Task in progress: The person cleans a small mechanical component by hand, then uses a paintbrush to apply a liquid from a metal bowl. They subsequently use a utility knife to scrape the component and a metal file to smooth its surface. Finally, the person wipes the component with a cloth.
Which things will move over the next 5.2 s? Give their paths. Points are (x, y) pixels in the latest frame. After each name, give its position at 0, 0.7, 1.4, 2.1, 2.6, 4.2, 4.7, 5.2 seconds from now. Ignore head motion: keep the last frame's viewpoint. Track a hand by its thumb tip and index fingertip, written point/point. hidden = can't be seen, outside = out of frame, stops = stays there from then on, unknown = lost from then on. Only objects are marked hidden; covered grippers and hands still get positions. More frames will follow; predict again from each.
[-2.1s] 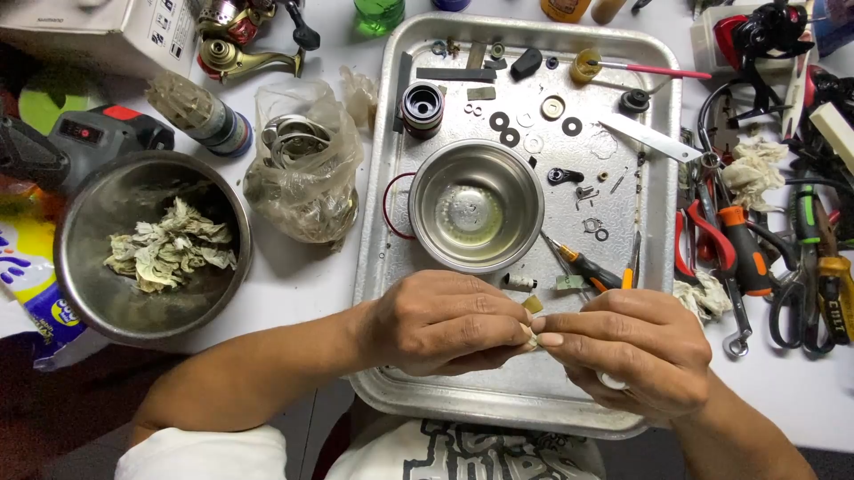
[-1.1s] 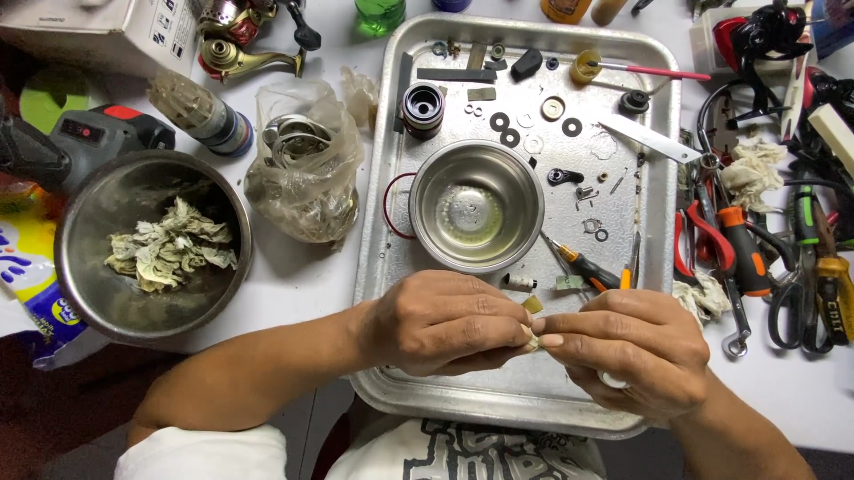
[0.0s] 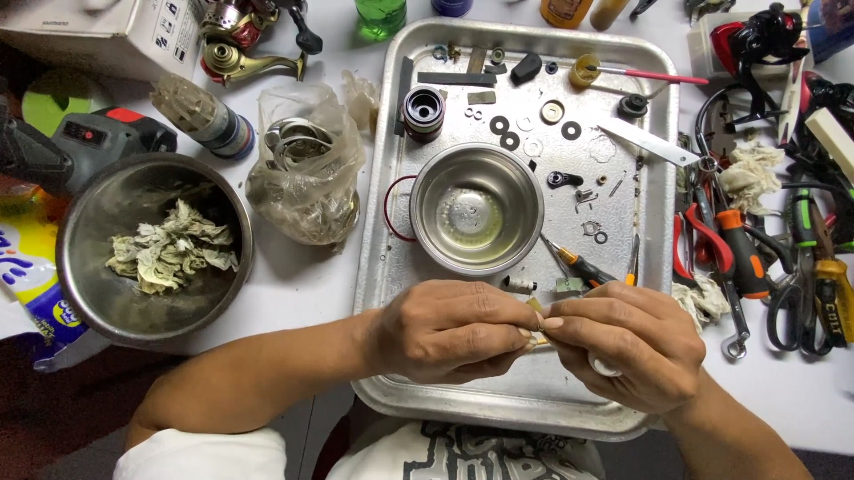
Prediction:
wooden-handled paintbrush: hidden hidden hidden (483, 356) (483, 356) (568, 364) (644, 370) (773, 380)
tiny metal reel component: (539, 321) (536, 325) (536, 325) (513, 271) (516, 277) (511, 266) (496, 244) (490, 237)
small crumpled white tissue: (538, 340) (535, 343) (535, 342) (563, 304) (573, 284) hidden (686, 331) (686, 331)
left hand: (523, 353)/(528, 338) (524, 351)/(530, 332) (522, 353)/(527, 333) (507, 282)/(504, 271) (512, 287)/(511, 277) (498, 270)/(509, 264) (484, 243)/(494, 228) (479, 246)/(484, 226)
right hand: (554, 336)/(551, 320) (555, 341)/(552, 331) (560, 351)/(550, 335) (545, 303)/(557, 297) (551, 279)/(553, 258) (679, 360)/(669, 339) unknown

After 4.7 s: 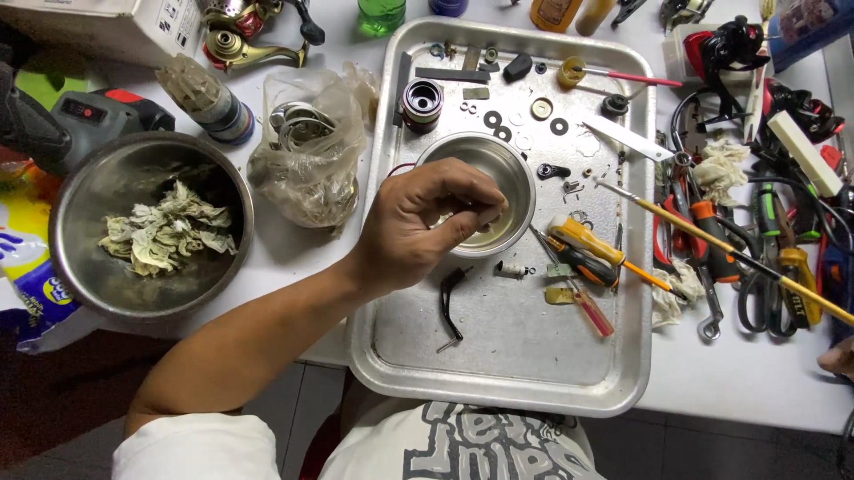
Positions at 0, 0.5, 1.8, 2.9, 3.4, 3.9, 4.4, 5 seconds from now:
wooden-handled paintbrush: (636, 322) (750, 312) (567, 281) (520, 242) (527, 209) (480, 279) (464, 295) (463, 275)
gray utility knife blade: (627, 139) (627, 139) (627, 139) (627, 139) (627, 139) (611, 134) (656, 122) (550, 246)
tiny metal reel component: (500, 211) (495, 203) (489, 198) (498, 146) (509, 59) (533, 188) (527, 231) (522, 234)
left hand: (489, 211)/(499, 196) (484, 213)/(490, 193) (478, 213)/(472, 194) (481, 163)/(492, 140) (509, 66)/(504, 72) (521, 191)/(520, 201) (514, 229)/(542, 234) (514, 243)/(527, 240)

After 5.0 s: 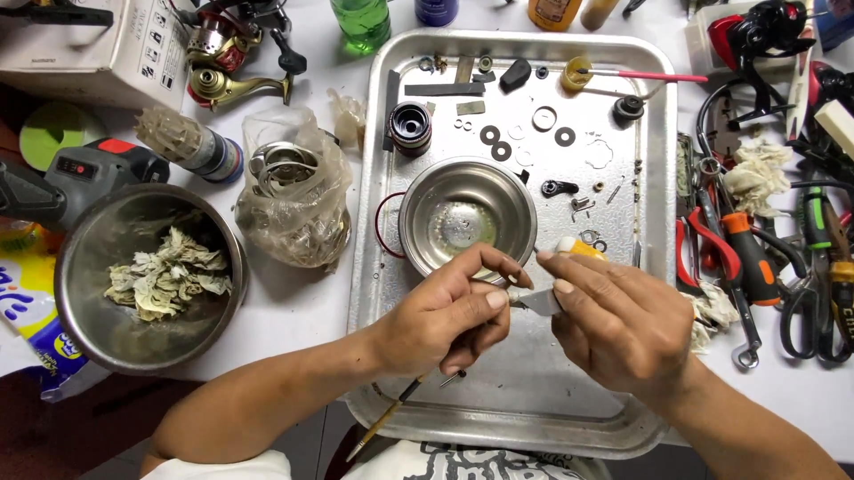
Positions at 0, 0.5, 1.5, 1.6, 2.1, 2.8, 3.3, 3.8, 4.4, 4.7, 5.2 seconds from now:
wooden-handled paintbrush: (416, 383) (426, 373) (368, 386) (364, 397) (367, 416) (506, 384) (593, 304) (580, 296) (566, 288) (559, 284) (405, 385)
gray utility knife blade: (542, 301) (543, 284) (529, 323) (537, 340) (563, 329) (596, 374) (778, 320) (741, 187) (728, 204) (683, 250) (652, 270)
tiny metal reel component: (512, 284) (484, 260) (471, 274) (472, 290) (488, 286) (542, 369) (595, 306) (598, 259) (595, 236) (560, 273) (536, 266)
left hand: (503, 296)/(519, 288) (506, 304)/(501, 263) (482, 336)/(492, 281) (482, 351)/(497, 293) (504, 355)/(507, 293) (542, 410)/(537, 366) (588, 338)/(593, 306) (591, 287)/(583, 276) (585, 249)/(577, 263) (554, 278)/(554, 291) (529, 275)/(542, 303)
right hand: (557, 308)/(558, 286) (523, 293)/(526, 280) (636, 365)/(578, 317) (583, 394)/(544, 362) (586, 338)/(546, 346) (607, 360)/(589, 409) (808, 314)/(742, 380) (768, 179)/(694, 217) (750, 200)/(690, 229) (699, 245)/(651, 274) (669, 269)/(623, 287)

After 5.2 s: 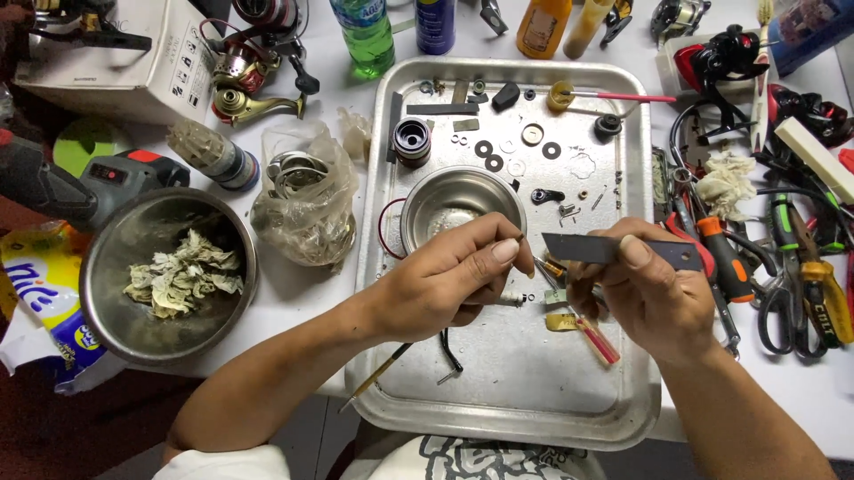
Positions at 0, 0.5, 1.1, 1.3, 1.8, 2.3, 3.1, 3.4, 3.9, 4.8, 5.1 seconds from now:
wooden-handled paintbrush: (406, 347) (522, 298) (380, 385) (390, 376) (389, 374) (378, 386) (392, 382) (395, 381) (399, 379) (389, 377) (523, 269)
gray utility knife blade: (621, 251) (580, 295) (571, 293) (557, 286) (615, 268) (527, 297) (522, 286) (521, 288) (519, 282) (526, 284) (526, 285)
tiny metal reel component: (518, 241) (534, 285) (509, 263) (510, 258) (512, 258) (516, 272) stops
left hand: (511, 247)/(524, 275) (543, 345)/(545, 305) (518, 281)/(507, 296) (517, 273)/(507, 293) (506, 275)/(521, 295) (501, 290)/(523, 302) (506, 286)/(518, 310) (507, 286)/(519, 310) (507, 279)/(519, 307) (508, 285)/(526, 302) (509, 287)/(529, 298)
right hand: (632, 246)/(596, 266) (594, 283)/(569, 327) (548, 324)/(624, 279) (559, 294)/(550, 280) (606, 270)/(597, 248) (559, 310)/(548, 274) (547, 302)/(543, 269) (546, 300)/(542, 271) (550, 299)/(539, 268) (570, 306)/(550, 265) (562, 303)/(550, 268)

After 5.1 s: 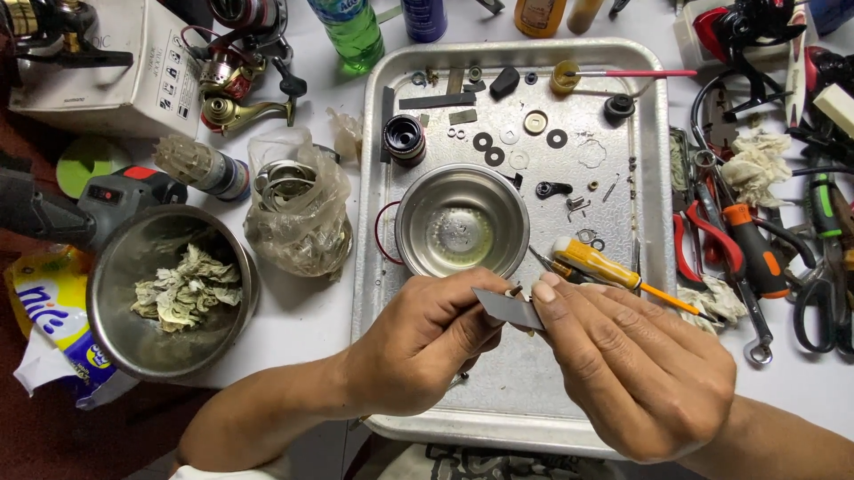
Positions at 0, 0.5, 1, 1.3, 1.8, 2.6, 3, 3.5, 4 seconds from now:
wooden-handled paintbrush: (512, 291) (379, 409) (514, 293) (513, 292) (511, 301) (508, 294) (506, 295) (368, 430) (370, 429)
left hand: (495, 315)/(523, 320) (494, 319)/(513, 345) (495, 316)/(521, 331) (498, 317)/(515, 327) (488, 326)/(518, 326) (498, 316)/(510, 328) (487, 315)/(519, 327) stops

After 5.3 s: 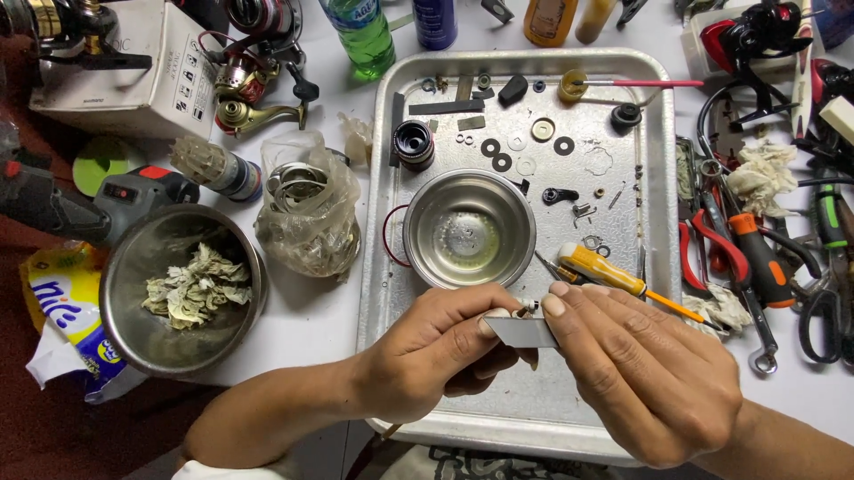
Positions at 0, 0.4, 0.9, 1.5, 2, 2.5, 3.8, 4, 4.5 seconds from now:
left hand: (495, 326)/(534, 351) (503, 328)/(525, 345) (504, 318)/(525, 331) (508, 320)/(529, 320) stops
right hand: (569, 344)/(555, 308) (573, 349)/(556, 306) (588, 345)/(554, 296) (578, 351)/(558, 300) (564, 322)/(549, 290) (579, 337)/(552, 292) (577, 331)/(551, 296) (579, 337)/(553, 294) (577, 349)/(557, 296)

